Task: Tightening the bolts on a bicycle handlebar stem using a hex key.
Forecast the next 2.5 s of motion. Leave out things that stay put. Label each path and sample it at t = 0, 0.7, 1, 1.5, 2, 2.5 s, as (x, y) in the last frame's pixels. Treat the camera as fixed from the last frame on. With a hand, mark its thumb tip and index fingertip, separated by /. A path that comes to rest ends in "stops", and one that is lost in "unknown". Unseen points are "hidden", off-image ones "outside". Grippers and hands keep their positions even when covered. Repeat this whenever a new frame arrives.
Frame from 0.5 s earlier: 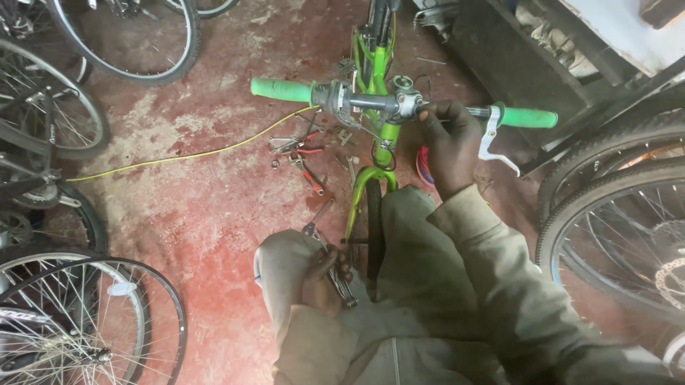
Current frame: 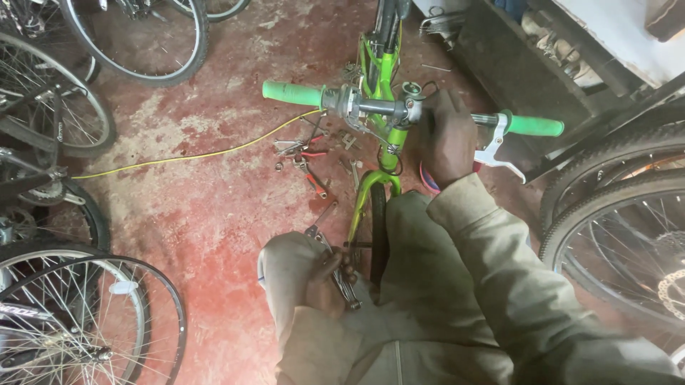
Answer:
small metal hex key: (429, 106) (424, 103) (430, 110) (434, 119) (432, 126) hidden
right hand: (426, 113)/(429, 116) (425, 111)/(429, 106) (429, 114)/(427, 105) (425, 115)/(425, 113) (432, 105)/(431, 114) (406, 110)/(412, 108)

